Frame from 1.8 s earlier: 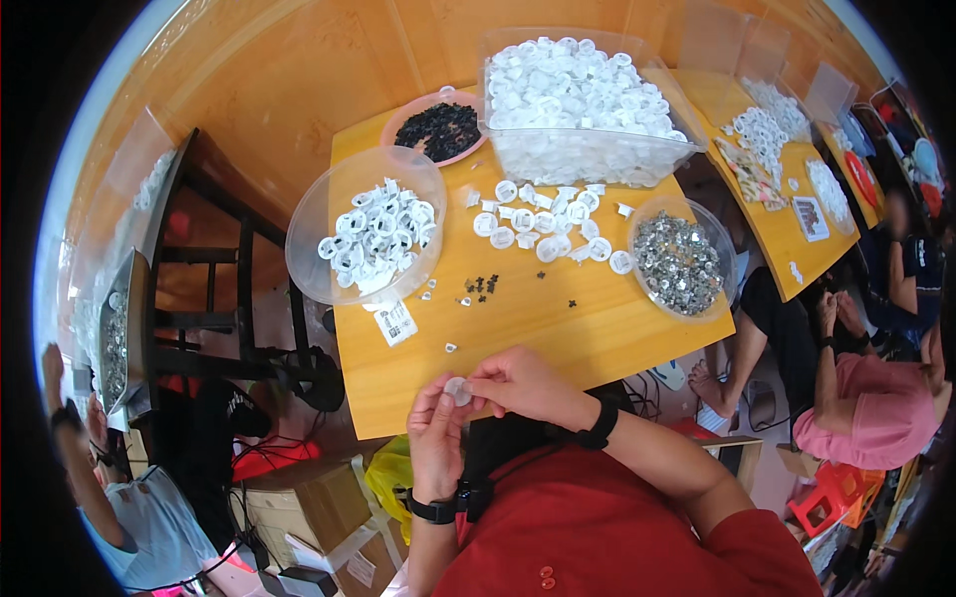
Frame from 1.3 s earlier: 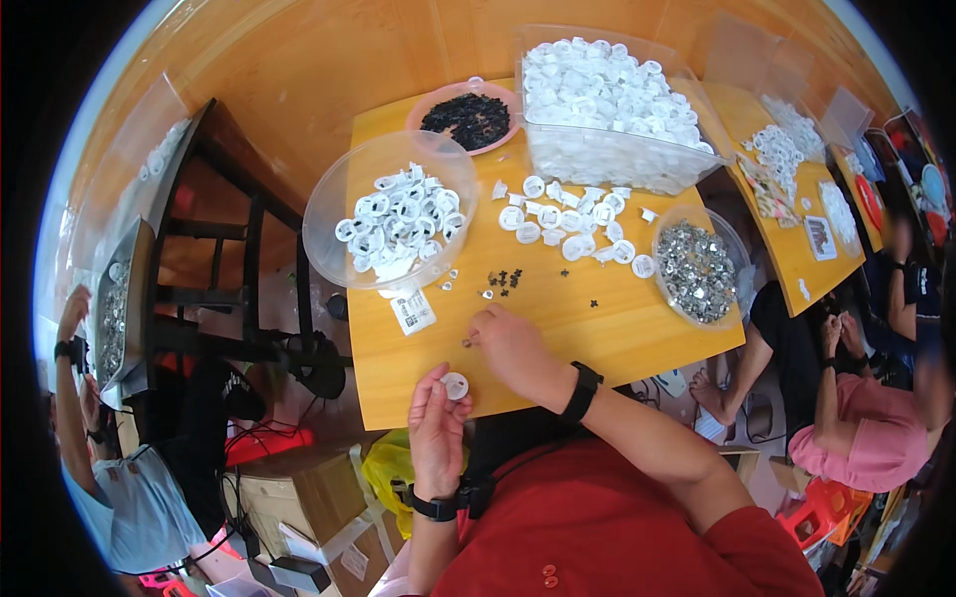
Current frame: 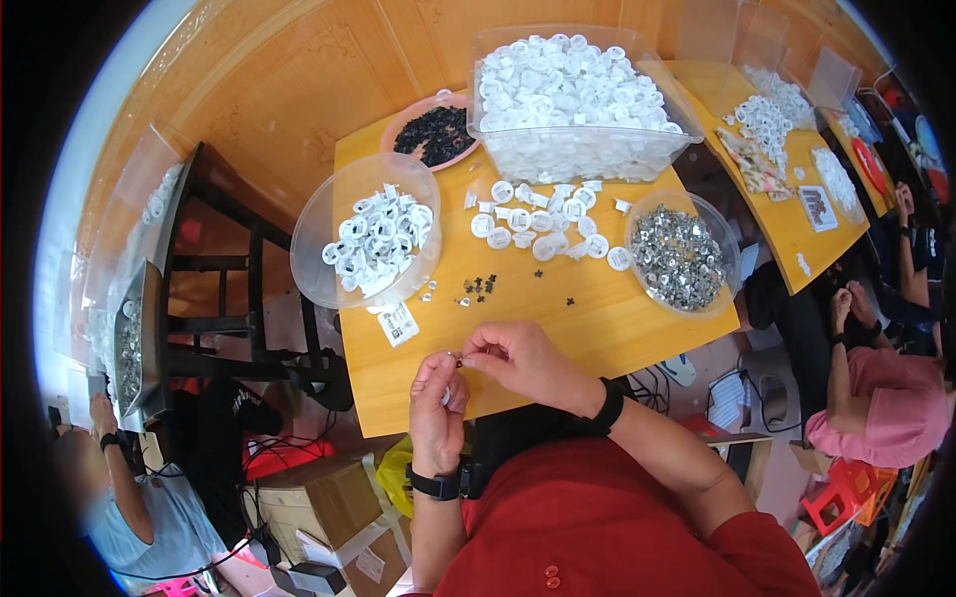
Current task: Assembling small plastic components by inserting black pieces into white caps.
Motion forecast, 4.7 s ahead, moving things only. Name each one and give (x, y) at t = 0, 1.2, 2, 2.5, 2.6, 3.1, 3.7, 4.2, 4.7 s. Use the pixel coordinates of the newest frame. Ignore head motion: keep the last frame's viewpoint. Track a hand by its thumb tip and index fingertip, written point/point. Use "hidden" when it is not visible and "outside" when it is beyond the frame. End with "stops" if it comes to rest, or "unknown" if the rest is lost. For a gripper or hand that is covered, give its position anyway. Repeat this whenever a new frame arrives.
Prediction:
white round plastic cap: (447, 394) (477, 367) (476, 368) (473, 358) (473, 358) (473, 363) (471, 365) (475, 360) (489, 362)
small silver metal insert: (459, 361) hidden (477, 369) hidden hidden hidden hidden hidden (490, 362)
left hand: (443, 357)/(453, 357) (459, 366)/(468, 353) (455, 364)/(466, 359) (465, 366)/(469, 346) (466, 365)/(469, 347) (464, 367)/(466, 352) (465, 368)/(466, 352) (477, 366)/(474, 347) (481, 366)/(484, 341)
right hand: (471, 358)/(474, 355) (500, 378)/(496, 368) (492, 365)/(488, 350) (485, 355)/(490, 355) (486, 356)/(490, 356) (492, 361)/(491, 357) (494, 367)/(490, 363) (497, 364)/(493, 357) (503, 357)/(498, 349)

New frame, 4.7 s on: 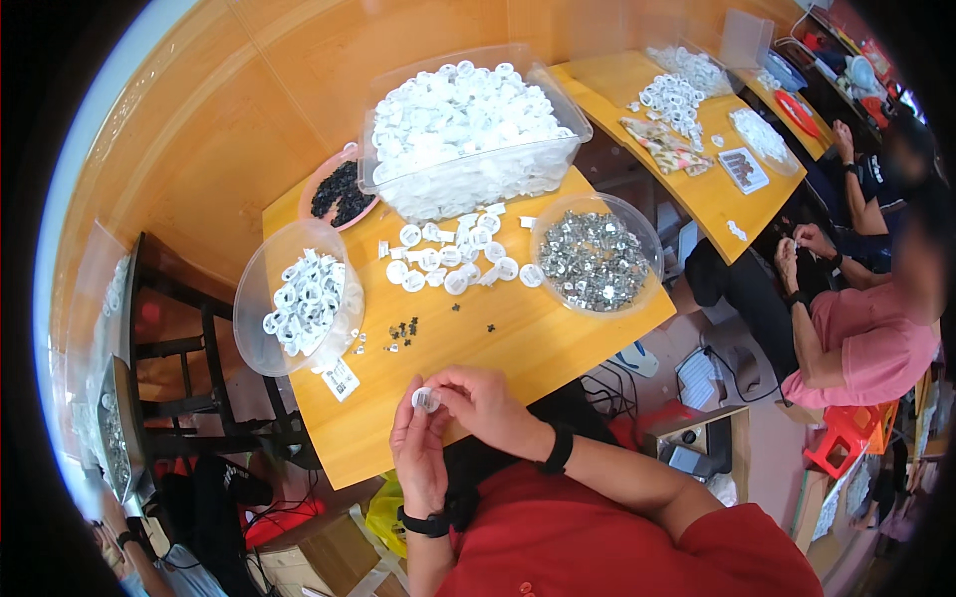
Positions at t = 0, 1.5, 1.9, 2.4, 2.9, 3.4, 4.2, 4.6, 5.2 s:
small black clip: (491, 328) (460, 371) (444, 380) (442, 385) (446, 395) (446, 398) hidden hidden (441, 395)
left hand: (419, 405)/(419, 381) (457, 380)/(453, 376) (436, 385)/(437, 388) (421, 392)/(438, 391) (418, 399)/(437, 377) (424, 403)/(435, 383) (427, 404)/(430, 390) (423, 403)/(424, 390) (425, 399)/(431, 382)
right hand: (437, 393)/(431, 386) (467, 366)/(479, 380) (461, 378)/(466, 377) (457, 391)/(457, 384) (458, 396)/(466, 393) (455, 402)/(463, 401) (449, 405)/(456, 400) (443, 404)/(448, 397) (444, 392)/(445, 386)

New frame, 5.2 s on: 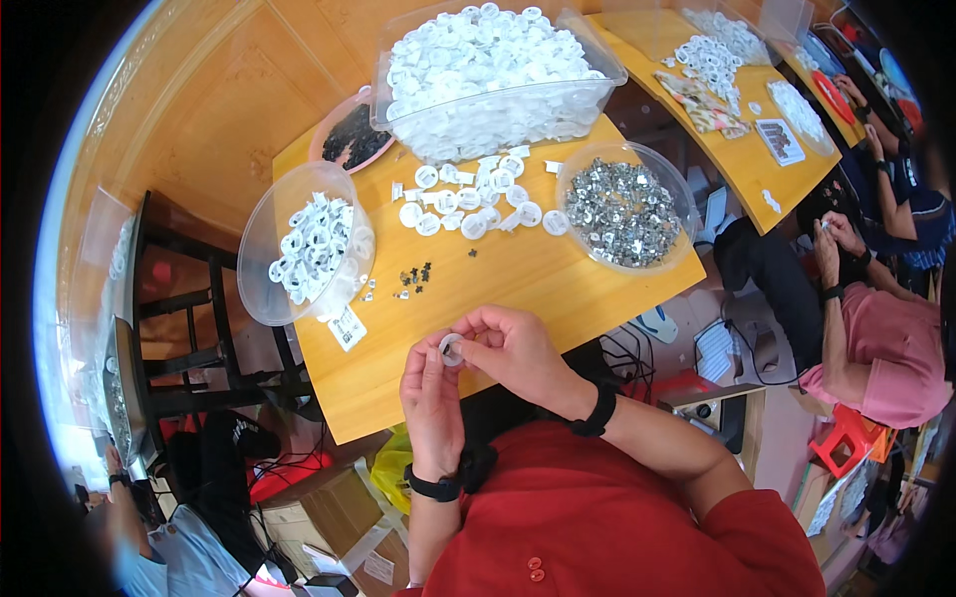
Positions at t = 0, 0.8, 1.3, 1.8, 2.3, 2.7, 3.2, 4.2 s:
left hand: (434, 351)/(442, 333) (438, 356)/(441, 344) (435, 355)/(441, 343) (443, 349)/(450, 338) (443, 347)/(442, 324) (447, 349)/(444, 327) (455, 346)/(453, 332) (439, 343)/(441, 318)

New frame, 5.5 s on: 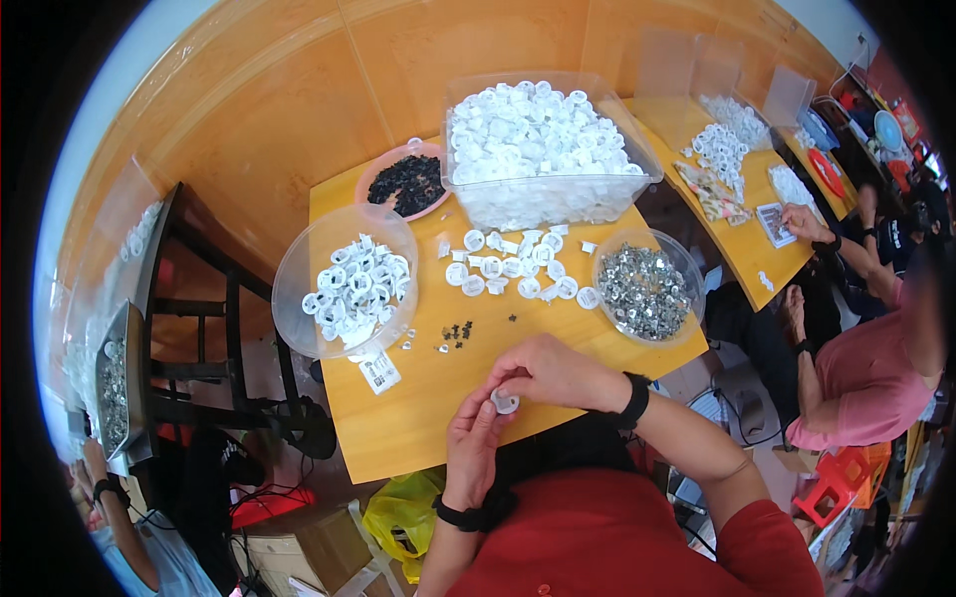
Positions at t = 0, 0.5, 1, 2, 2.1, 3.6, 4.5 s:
white round plastic cap: (505, 400) (486, 401) (481, 404) (476, 404) (476, 405) (460, 416) (474, 394)
small black clip: hidden hidden hidden hidden hidden (453, 392) (483, 390)
left hand: (485, 402)/(490, 382) (470, 405)/(471, 382) (466, 402)/(470, 387) (466, 398)/(470, 388) (466, 398)/(470, 388) (448, 399)/(453, 402) (464, 405)/(457, 384)
right hand: (504, 392)/(496, 382) (520, 320)/(521, 312) (512, 334)/(517, 332) (485, 339)/(486, 335) (472, 344)/(473, 340) (467, 395)/(472, 392) (491, 396)/(496, 392)

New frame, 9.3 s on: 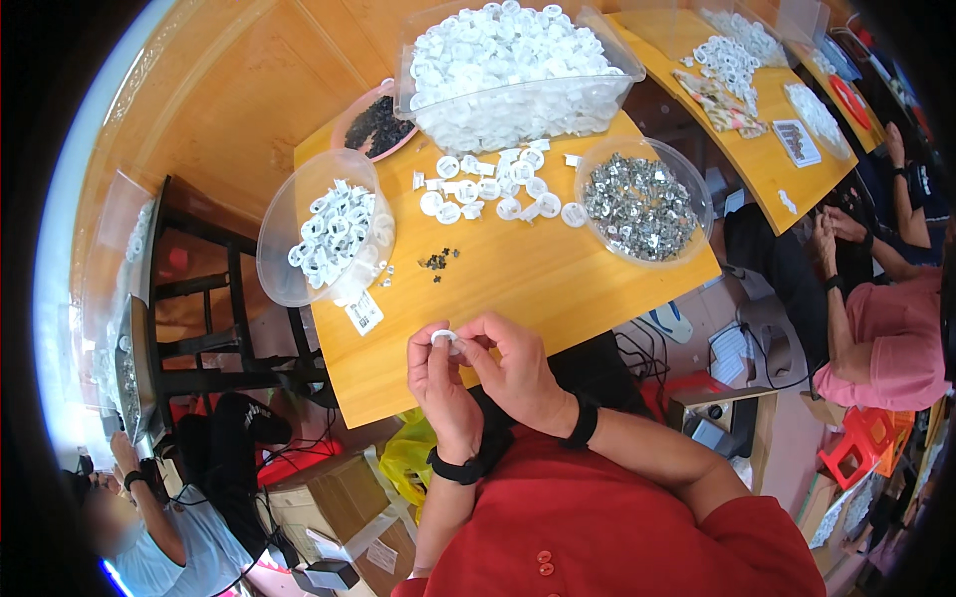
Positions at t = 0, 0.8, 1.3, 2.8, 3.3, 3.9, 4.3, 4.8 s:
white round plastic cap: (444, 339) (450, 337) (448, 332) (451, 329) (446, 335) (463, 339) (458, 348) (455, 356)
small black clip: hidden hidden hidden hidden (456, 258) (459, 306) (456, 316) (455, 320)
left hand: (440, 339)/(439, 321) (451, 340)/(445, 329) (448, 335)/(445, 327) (437, 334)/(440, 315) (431, 334)/(440, 318) (452, 311)/(459, 311) (447, 318)/(453, 320) (442, 323)/(449, 326)
right hand: (464, 341)/(469, 335) (468, 336)/(471, 332) (468, 331)/(470, 327) (478, 286)/(479, 281) (467, 255)/(472, 257) (461, 300)/(466, 300) (468, 308)/(470, 305) (464, 330)/(451, 319)

